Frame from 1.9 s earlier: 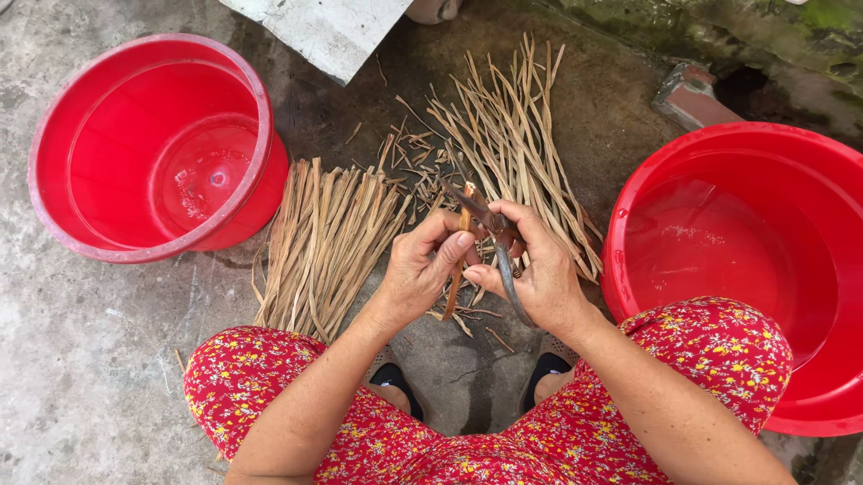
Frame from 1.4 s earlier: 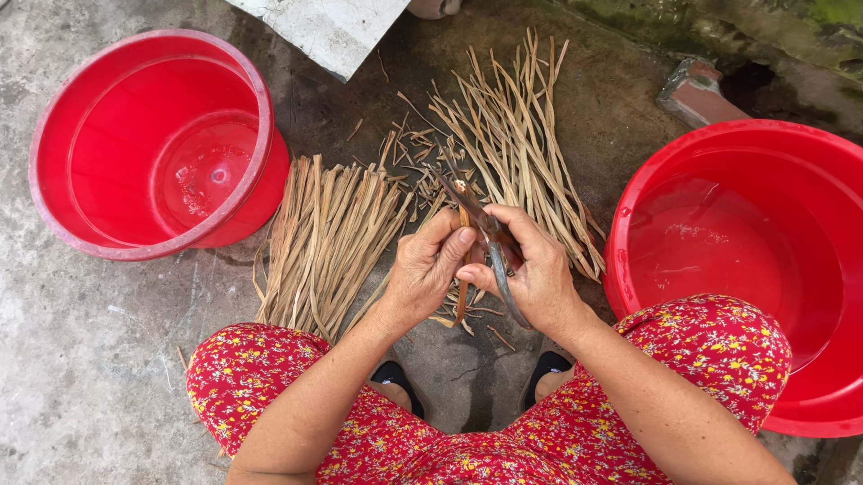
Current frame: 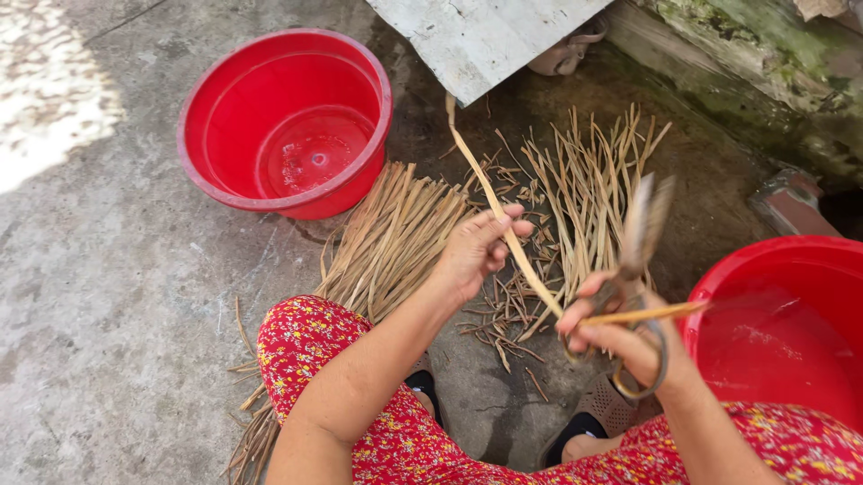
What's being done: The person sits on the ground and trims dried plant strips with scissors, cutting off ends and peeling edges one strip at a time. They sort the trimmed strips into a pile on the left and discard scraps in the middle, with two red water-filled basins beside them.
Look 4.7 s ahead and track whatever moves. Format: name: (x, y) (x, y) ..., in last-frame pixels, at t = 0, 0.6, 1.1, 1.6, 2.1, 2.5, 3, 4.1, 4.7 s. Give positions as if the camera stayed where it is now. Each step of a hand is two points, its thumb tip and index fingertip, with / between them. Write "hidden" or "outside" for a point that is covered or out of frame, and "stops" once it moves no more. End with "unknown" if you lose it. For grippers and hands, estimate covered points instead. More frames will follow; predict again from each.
large metal scissors: (630, 280) (564, 325) (605, 254) (585, 251) (529, 281) (687, 194) (719, 244) (611, 209) (576, 218)
dried tan plant strip: (529, 269) (505, 255) (568, 238) (547, 208) (494, 187) (587, 165) (587, 165) hidden hidden
dried tan plant strip with thin tail: hidden (475, 265) (475, 265) (475, 265) (475, 265) (475, 265) (453, 289) (647, 219) (596, 165)
left hand: (507, 217)/(520, 208) (477, 212)/(490, 207) (511, 284)/(520, 287) (494, 272)/(503, 281) (384, 164)/(395, 146) (432, 227)/(433, 216) (441, 325)/(440, 309) (546, 255)/(551, 226) (533, 220)/(527, 170)
right hand: (590, 327)/(589, 290) (562, 363)/(558, 316) (583, 289)/(601, 237) (558, 283)/(569, 249) (511, 302)/(526, 269) (652, 213)/(687, 193) (677, 267)/(710, 236) (580, 228)/(596, 197) (542, 254)/(582, 201)

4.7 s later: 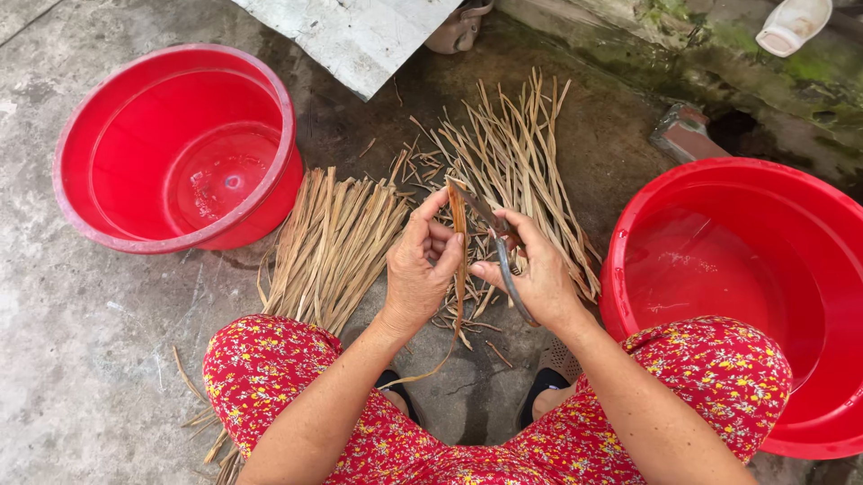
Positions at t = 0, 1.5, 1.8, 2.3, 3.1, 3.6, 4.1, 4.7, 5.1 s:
large metal scissors: (498, 229) (582, 217) (480, 312) (495, 271) (502, 266) (445, 312) (578, 209) (614, 281) (595, 299)
dried tan plant strip with thin tail: (460, 276) (489, 254) (354, 204) (370, 237) (416, 303) (320, 246) (489, 230) stops
left hand: (458, 240)/(443, 193) (431, 233)/(454, 225) (363, 197)/(365, 179) (374, 235)/(384, 227) (415, 314)/(422, 320) (305, 239)/(311, 220) (350, 259)/(349, 245) (350, 303)/(341, 300) (366, 324)/(357, 314)
right hand: (473, 270)/(500, 210) (533, 262)/(538, 225) (473, 344)/(458, 318) (484, 294)/(481, 257) (485, 293)/(491, 273) (438, 343)/(442, 312) (562, 240)/(578, 222) (596, 313)/(614, 276) (578, 330)/(591, 290)

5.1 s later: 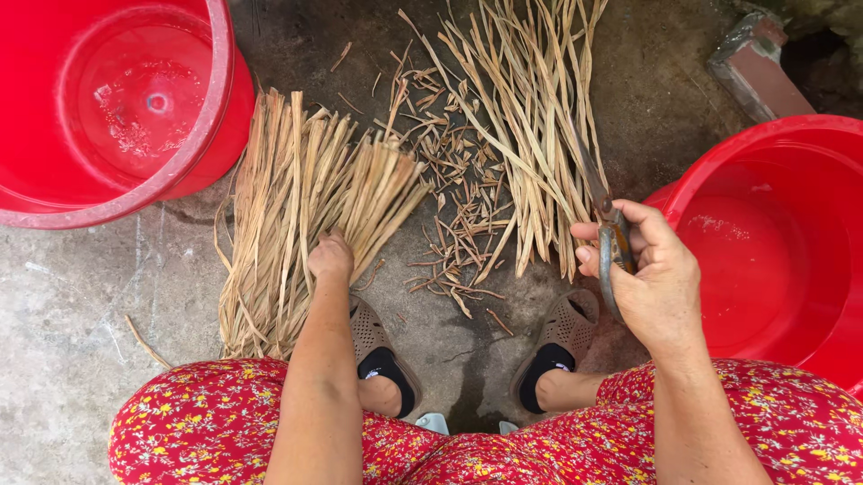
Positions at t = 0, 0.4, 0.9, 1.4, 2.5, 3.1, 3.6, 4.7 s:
large metal scissors: (608, 217) (591, 185) (630, 136) (627, 155) (497, 206) (503, 203) (652, 179) (502, 186)
narrow dried brown plant strip: hidden hidden (476, 238) (496, 242) (484, 252) (482, 247) (527, 211) (407, 256)
left hand: (343, 236)/(333, 225) (347, 190)/(343, 192) (472, 260)/(478, 241) (507, 230)/(510, 217) (474, 196)/(476, 194) (473, 199)/(475, 197) (447, 161)/(475, 160) (419, 220)/(429, 221)
right hand: (584, 252)/(604, 206) (566, 221)/(585, 174) (574, 178)/(602, 137) (573, 189)/(597, 153) (471, 259)/(500, 187) (478, 241)/(485, 197) (578, 229)/(588, 185) (491, 233)/(507, 178)

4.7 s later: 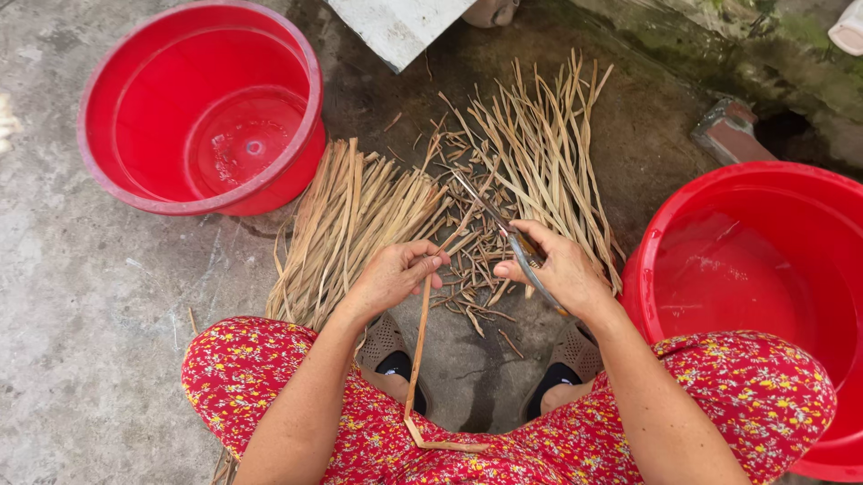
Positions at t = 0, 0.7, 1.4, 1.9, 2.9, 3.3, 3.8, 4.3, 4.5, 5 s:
large metal scissors: (511, 234) (454, 278) (585, 208) (565, 252) (608, 184) (604, 204) (546, 233) (514, 254) (564, 228) (607, 246)
narrow dried brown plant strip: (426, 290) (369, 215) hidden hidden hidden hidden hidden hidden hidden hidden
thick dried golden plant strip: hidden hidden hidden hidden (536, 229) (524, 195) (523, 212) (442, 227) (458, 233) (533, 252)
left hand: (439, 259)/(448, 262) (350, 193)/(364, 185) (372, 230)/(369, 225) (393, 283)/(385, 272) (480, 284)/(479, 282) (494, 258)/(496, 254) (484, 229)/(494, 213) (448, 191)/(447, 182) (467, 209)/(471, 199) (524, 254)/(531, 245)
right hand: (500, 273)/(516, 230) (442, 307)/(451, 275) (565, 230)/(582, 210) (550, 275)/(564, 247) (570, 204)/(594, 182) (569, 208)/(592, 197) (517, 245)/(532, 225) (491, 274)/(505, 246) (524, 248)/(547, 225) (547, 252)/(577, 223)

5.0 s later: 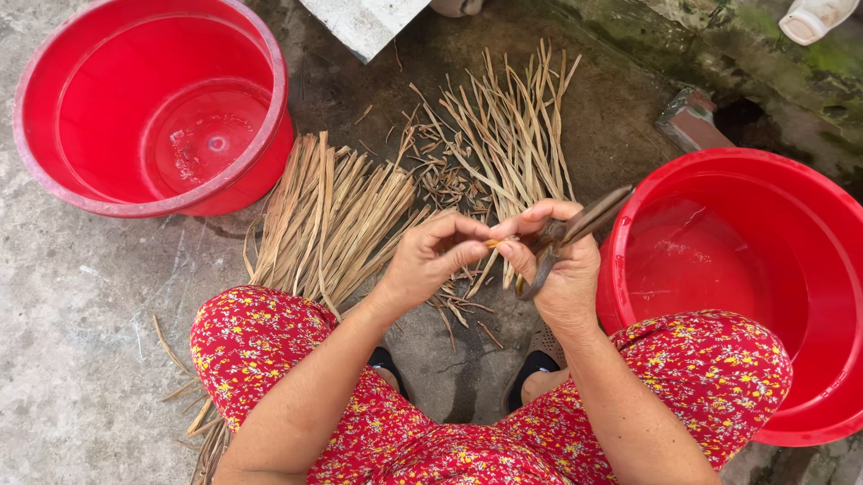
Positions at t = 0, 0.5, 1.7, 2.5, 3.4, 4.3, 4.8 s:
large metal scissors: (560, 236) (496, 229) (498, 244) (439, 318) (489, 233) (495, 224) (566, 192)
thick dried golden plant strip: (491, 244) (445, 245) (458, 258) (315, 156) (397, 266) (475, 191) hidden
left hand: (481, 246)/(489, 237) (450, 213)/(456, 207) (456, 230)/(462, 221) (325, 160)/(328, 141) (391, 280)/(393, 274) (318, 190)/(320, 174) (343, 216)/(335, 209)
right hand: (504, 243)/(531, 214) (461, 273)/(487, 212) (471, 247)/(481, 227) (445, 357)/(433, 324) (472, 257)/(477, 226) (482, 238)/(489, 208) (543, 206)/(559, 186)

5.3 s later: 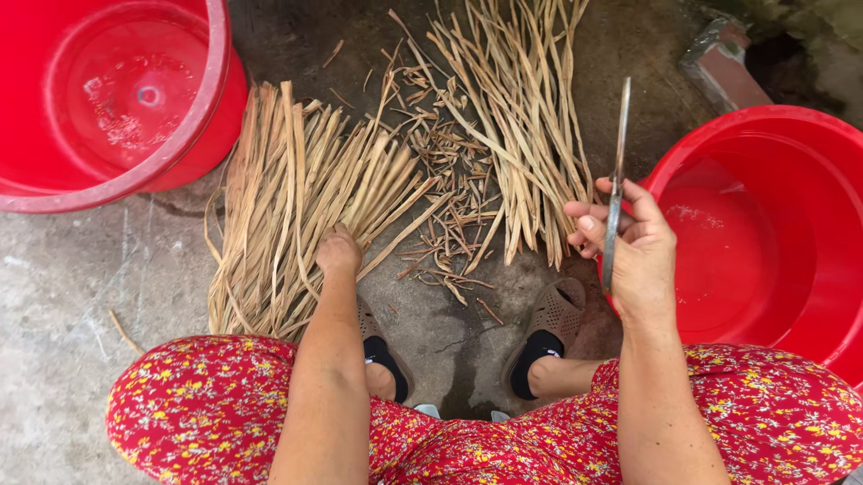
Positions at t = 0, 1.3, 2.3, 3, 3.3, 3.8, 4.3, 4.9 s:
large metal scissors: (616, 191) (599, 177) (525, 216) (744, 180) (653, 196) (508, 254) (520, 182) (426, 254)
wide dried orange-tan plant strip: hidden (520, 273) (495, 272) (556, 173) (491, 208) (366, 168) (436, 228) (336, 188)
left hand: (355, 233)/(338, 220) (528, 231)/(528, 212) (496, 198)/(485, 199) (531, 229)/(540, 231) (438, 140)/(459, 133) (374, 158)/(381, 142) (437, 260)/(443, 249) (333, 181)/(350, 163)
right hand: (584, 220)/(602, 184) (550, 209)/(573, 164) (498, 257)/(517, 201) (662, 178)/(693, 149) (577, 240)/(583, 198) (493, 283)/(490, 231) (500, 226)/(513, 180) (424, 301)/(426, 251)

